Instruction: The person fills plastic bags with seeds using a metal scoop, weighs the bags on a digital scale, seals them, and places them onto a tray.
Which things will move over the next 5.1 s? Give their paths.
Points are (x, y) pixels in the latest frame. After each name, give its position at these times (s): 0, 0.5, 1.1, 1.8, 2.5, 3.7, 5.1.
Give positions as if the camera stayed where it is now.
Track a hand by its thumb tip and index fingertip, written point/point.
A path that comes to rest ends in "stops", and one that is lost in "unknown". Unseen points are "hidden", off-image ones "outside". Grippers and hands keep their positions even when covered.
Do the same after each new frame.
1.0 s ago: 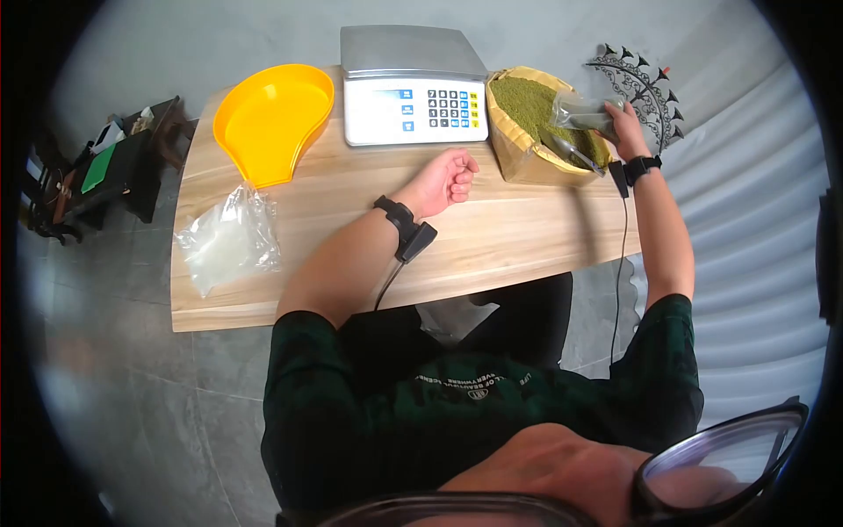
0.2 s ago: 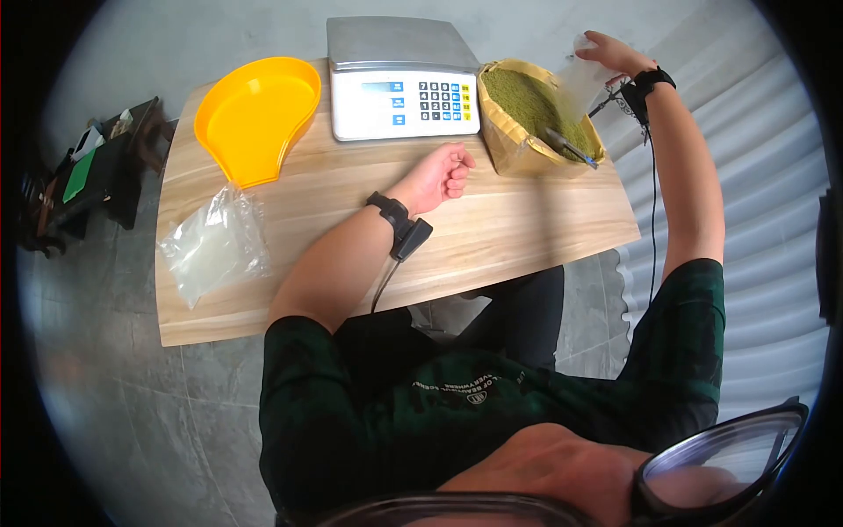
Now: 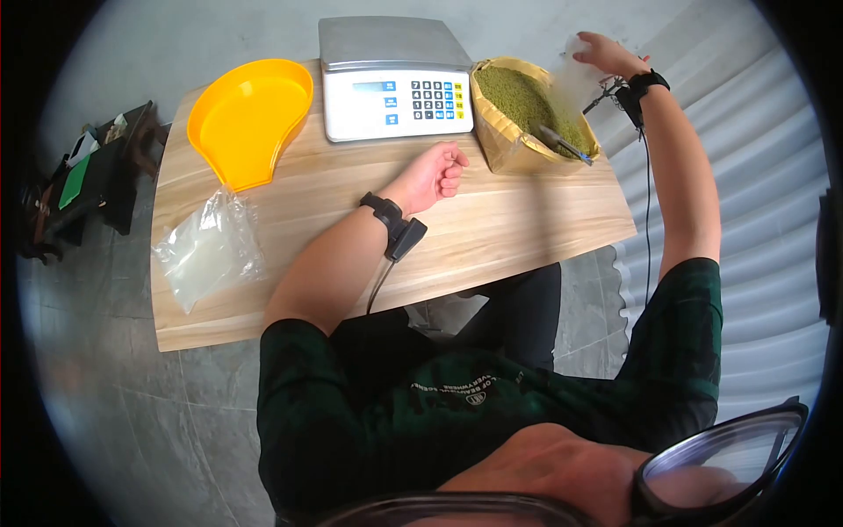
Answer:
clear plastic bag: (573, 80) (578, 83) (576, 84) (577, 91) (574, 85) (430, 125) (221, 236)
right hand: (574, 60)/(575, 37) (587, 66)/(587, 45) (591, 67)/(591, 57) (597, 66)/(594, 61) (600, 63)/(601, 54) (465, 128)/(456, 112) (463, 131)/(462, 149)

